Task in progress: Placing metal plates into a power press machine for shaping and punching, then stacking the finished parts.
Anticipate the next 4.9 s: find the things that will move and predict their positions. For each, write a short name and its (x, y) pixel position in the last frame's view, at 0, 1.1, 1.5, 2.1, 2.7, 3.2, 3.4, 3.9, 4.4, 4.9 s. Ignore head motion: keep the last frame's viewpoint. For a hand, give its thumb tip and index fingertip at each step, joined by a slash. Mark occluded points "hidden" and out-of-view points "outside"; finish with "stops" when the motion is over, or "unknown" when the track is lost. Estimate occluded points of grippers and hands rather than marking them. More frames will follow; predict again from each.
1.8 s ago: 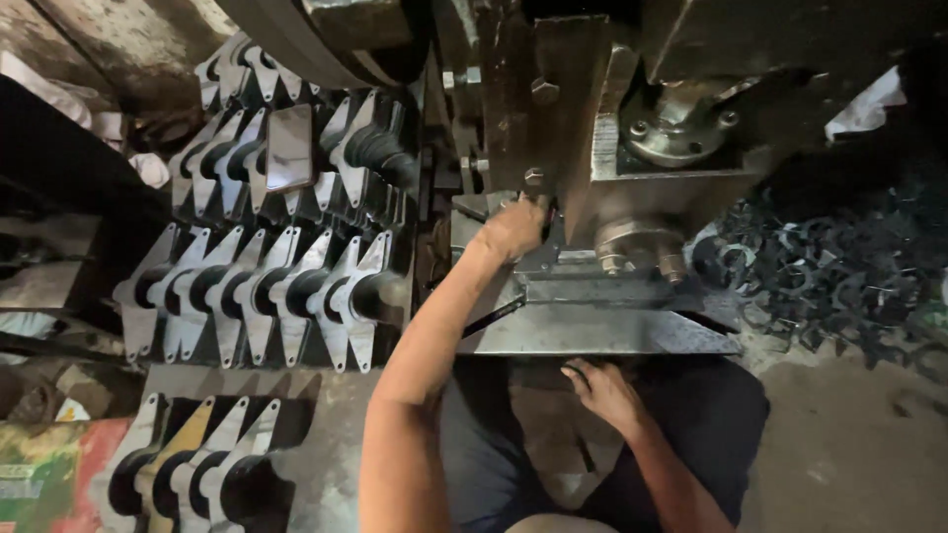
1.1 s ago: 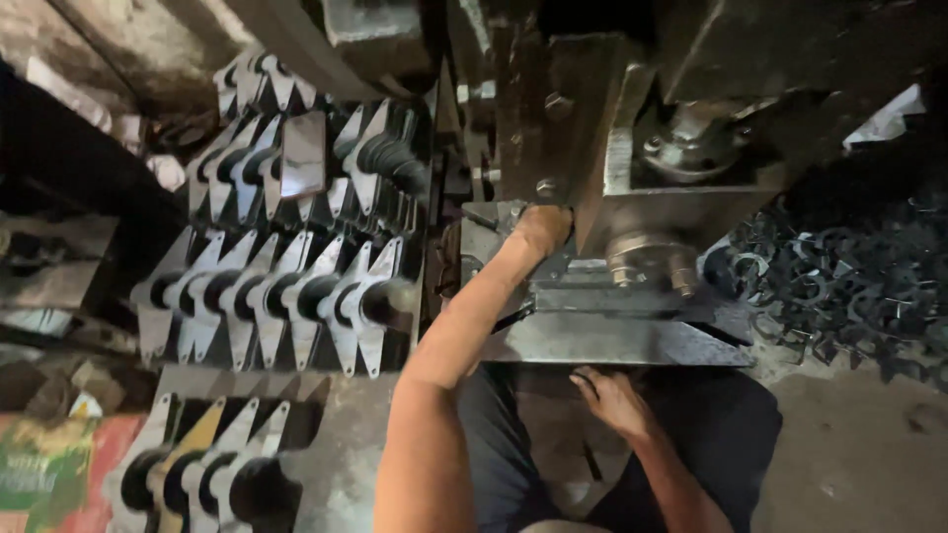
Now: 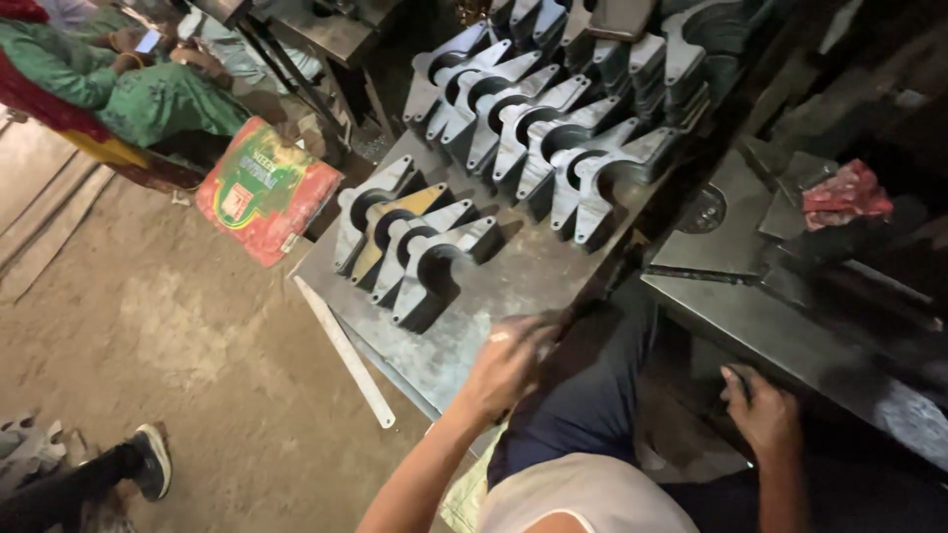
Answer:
stack of metal plates: (430, 271) (430, 271) (483, 268) (498, 287) (505, 314) (525, 314) (535, 322) (578, 321) (693, 270) (726, 236)
left hand: (540, 369)/(551, 327) (481, 367)/(445, 330) (451, 300)/(444, 283) (489, 273)/(480, 255) (497, 292)/(484, 275) (512, 304)/(498, 285) (525, 311)/(510, 289) (566, 309)/(558, 282) (687, 258)/(687, 232) (706, 223)/(711, 207)
right hand: (725, 371)/(730, 367) (524, 323)/(525, 287) (491, 350)/(518, 275) (516, 361)/(522, 298) (558, 360)/(567, 327) (540, 367)/(537, 355) (552, 377)/(559, 360) (582, 375)/(596, 360) (660, 317)/(653, 307) (719, 308)/(701, 295)

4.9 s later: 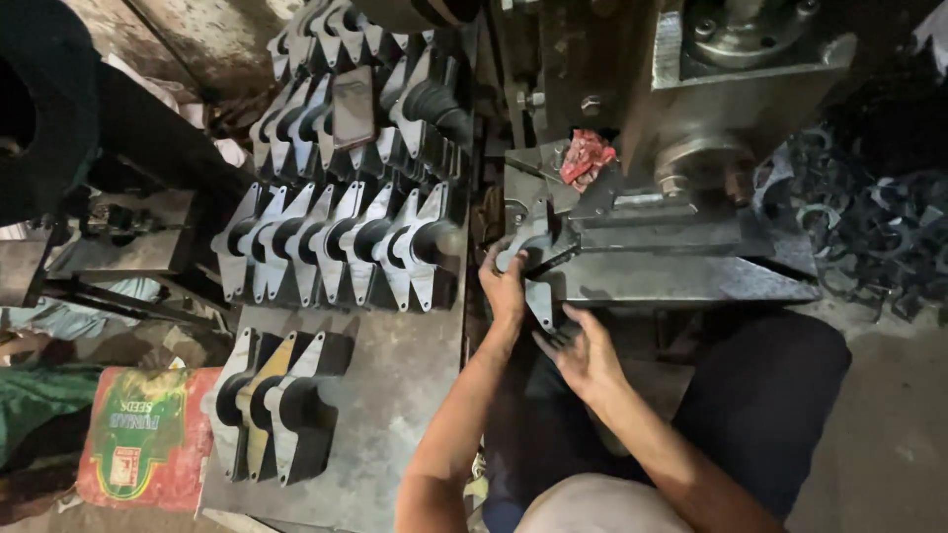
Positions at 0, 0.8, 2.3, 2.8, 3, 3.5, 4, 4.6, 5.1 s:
stack of metal plates: (533, 261) (525, 238) (534, 225) stops
notched metal plate: hidden hidden (620, 251) (620, 246) (615, 245) (625, 246) (618, 256) (656, 252) (662, 229)
left hand: (523, 255)/(519, 241) (516, 234)/(513, 214) (617, 260)/(623, 276) (617, 294)/(622, 295) (613, 295)/(617, 295) (614, 296)/(598, 271) (606, 248)/(607, 249) (647, 298)/(654, 290) (643, 304)/(644, 296)
right hand: (573, 310)/(559, 307) (599, 320)/(583, 322) (645, 275)/(640, 288) (639, 266)/(634, 280) (635, 267)/(631, 284) (693, 261)/(677, 281) (688, 267)/(671, 258) (682, 267)/(671, 249) (670, 254)/(678, 229)

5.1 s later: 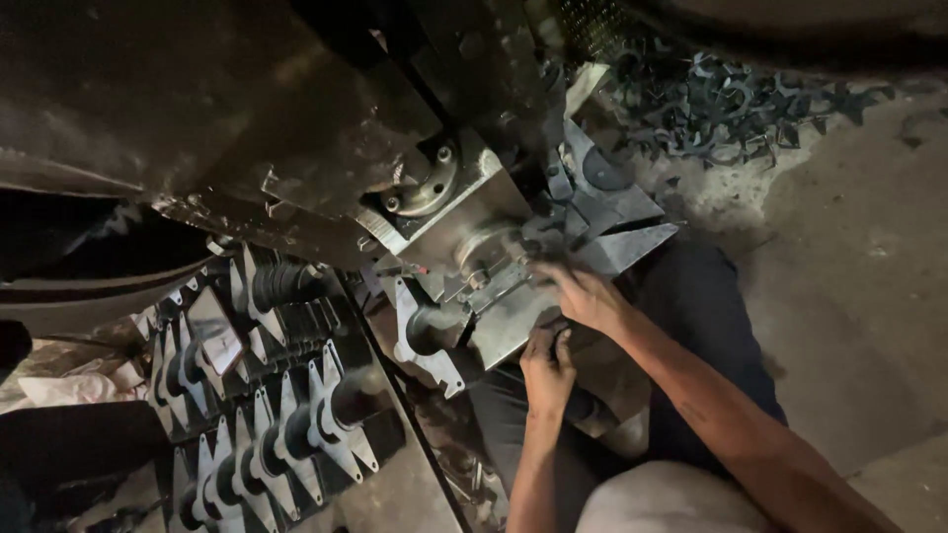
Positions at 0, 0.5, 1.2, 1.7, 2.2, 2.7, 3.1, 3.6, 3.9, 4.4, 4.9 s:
notched metal plate: (527, 274) (542, 256) (525, 274) (520, 276) (519, 281) (529, 307) (782, 125) hidden hidden hidden hidden
notched metal plate: hidden hidden hidden hidden hidden hidden hidden (422, 325) (521, 330) (509, 297) (508, 295)
left hand: (562, 339)/(559, 331) (534, 271)/(530, 245) (498, 300)/(490, 302) (498, 302)/(489, 304) (498, 304)/(478, 299) (500, 345)/(487, 336) (414, 328)/(379, 336) (415, 337)/(417, 343) (495, 315)/(503, 336) (511, 332)/(523, 336) (520, 346)/(494, 332)
right hand: (548, 289)/(538, 267) (565, 277)/(564, 251) (560, 262)/(554, 250) (558, 262)/(556, 252) (553, 272)/(551, 253) (576, 298)/(576, 283) (770, 169)/(801, 176) (555, 357)/(554, 362) (545, 339)/(542, 350) (534, 308)/(543, 321) (570, 277)/(557, 304)

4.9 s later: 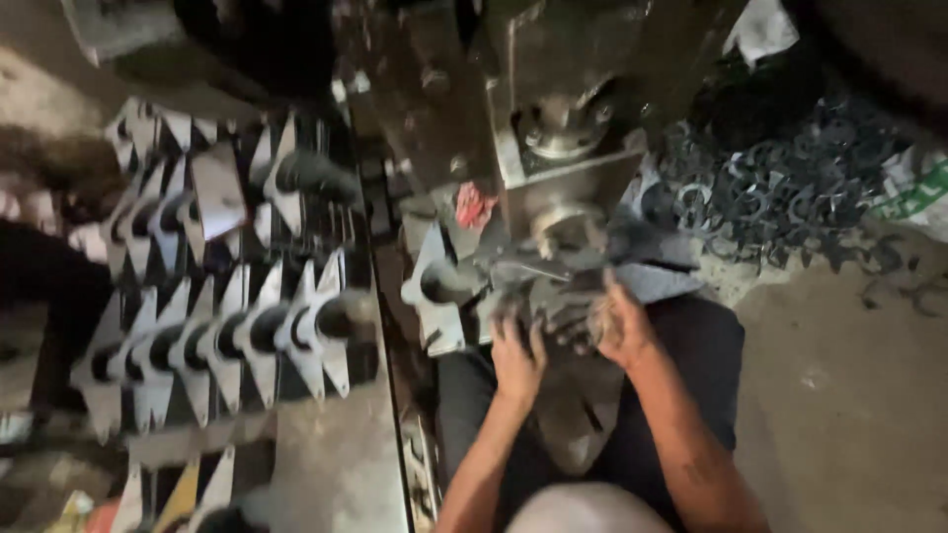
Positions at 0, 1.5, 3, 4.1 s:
notched metal plate: (536, 269) (536, 280) (553, 259) (758, 200)
left hand: (535, 321)/(516, 299) (559, 303)/(562, 295) (525, 275)/(520, 275) (411, 275)/(408, 289)
right hand: (603, 275)/(580, 295) (574, 286)/(564, 273) (610, 264)/(608, 251) (727, 239)/(700, 246)

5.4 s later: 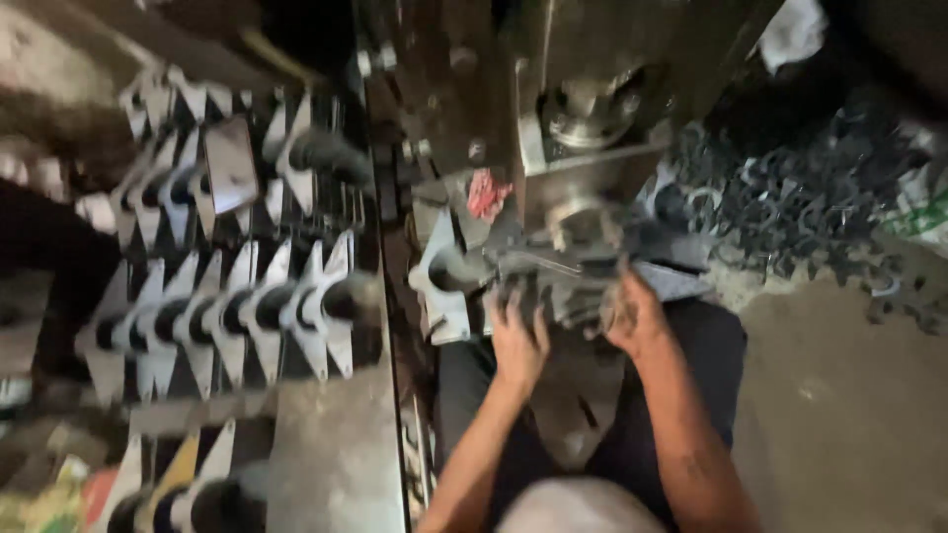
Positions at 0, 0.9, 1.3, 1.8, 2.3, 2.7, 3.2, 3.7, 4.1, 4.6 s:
notched metal plate: (545, 264) (568, 289) (583, 276) (581, 276) (576, 274) (581, 270) (575, 270) (591, 250) (584, 251) (583, 251)
left hand: (538, 300)/(522, 280) (568, 317)/(574, 310) (626, 342)/(632, 325) (656, 336)/(662, 315) (631, 353)/(637, 331) (628, 368)/(632, 351) (596, 387)/(594, 379) (593, 293)/(614, 259) (567, 275)/(546, 260) (542, 273)/(531, 274)
right hand: (619, 262)/(570, 279) (598, 291)/(585, 276) (608, 296)/(593, 281) (604, 300)/(587, 288) (602, 300)/(587, 286) (606, 298)/(591, 286) (598, 296)/(585, 284) (642, 282)/(649, 260) (617, 289)/(628, 260) (619, 263)/(620, 245)

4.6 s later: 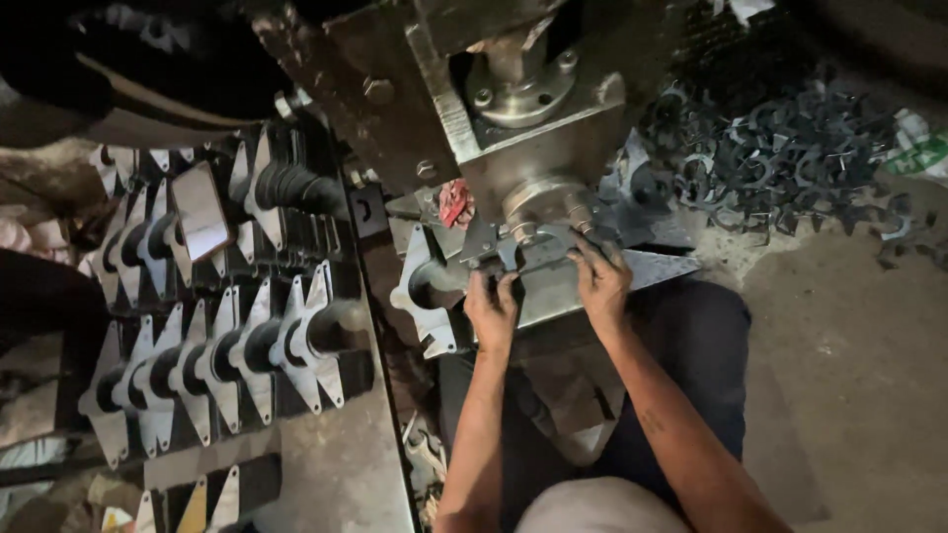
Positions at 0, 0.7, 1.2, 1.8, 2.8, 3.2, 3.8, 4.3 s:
notched metal plate: (541, 244) (537, 253) (652, 222) hidden hidden hidden hidden hidden
notched metal plate: hidden hidden hidden (422, 278) (514, 258) (516, 273) (513, 282) (527, 268)
left hand: (506, 272)/(496, 275) (494, 278)/(479, 277) (387, 294)/(386, 304) (396, 296)/(405, 309) (514, 295)/(523, 296) (515, 316)/(499, 306) (494, 275)/(494, 276) (538, 287)/(541, 281)
right hand: (577, 250)/(574, 232) (567, 254)/(578, 237) (644, 236)/(647, 237) (561, 309)/(561, 313) (539, 277)/(543, 293) (573, 255)/(561, 267) (573, 279)/(556, 272) (556, 274)/(540, 258)

